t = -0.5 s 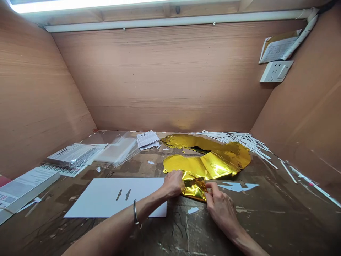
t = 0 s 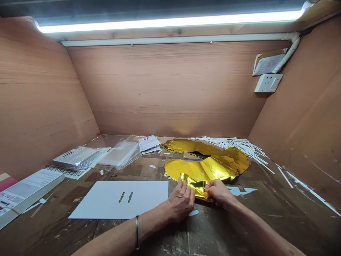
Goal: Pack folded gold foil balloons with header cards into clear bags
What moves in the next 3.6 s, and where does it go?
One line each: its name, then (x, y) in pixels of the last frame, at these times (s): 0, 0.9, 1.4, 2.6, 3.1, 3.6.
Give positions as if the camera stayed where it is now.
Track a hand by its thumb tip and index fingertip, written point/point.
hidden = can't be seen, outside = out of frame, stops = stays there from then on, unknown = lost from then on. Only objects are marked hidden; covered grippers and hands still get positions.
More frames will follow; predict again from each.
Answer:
folded gold foil balloon: (196, 188) (196, 210) (160, 199) (159, 197) (159, 202) hidden
white header card: (124, 199) (131, 202) (136, 207) (133, 202) (141, 203) (151, 204)
left hand: (190, 200)/(191, 195) (137, 208)/(139, 182) (112, 201)/(103, 191) (94, 191)/(100, 190) (125, 191)/(129, 189) (150, 240)/(154, 201)
right hand: (208, 194)/(206, 194) (201, 197)/(202, 199) (165, 195)/(166, 198) (164, 196)/(167, 199) (166, 197)/(167, 200) unknown

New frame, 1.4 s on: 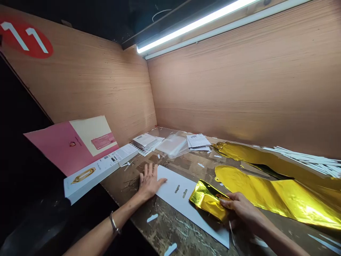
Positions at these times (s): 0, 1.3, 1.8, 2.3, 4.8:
white header card: (184, 196) (186, 190) (193, 195) (202, 201) hidden
left hand: (167, 181)/(161, 170) (160, 168)/(162, 169) (181, 178)/(184, 177) (201, 234)/(206, 199) (189, 148)/(190, 149)

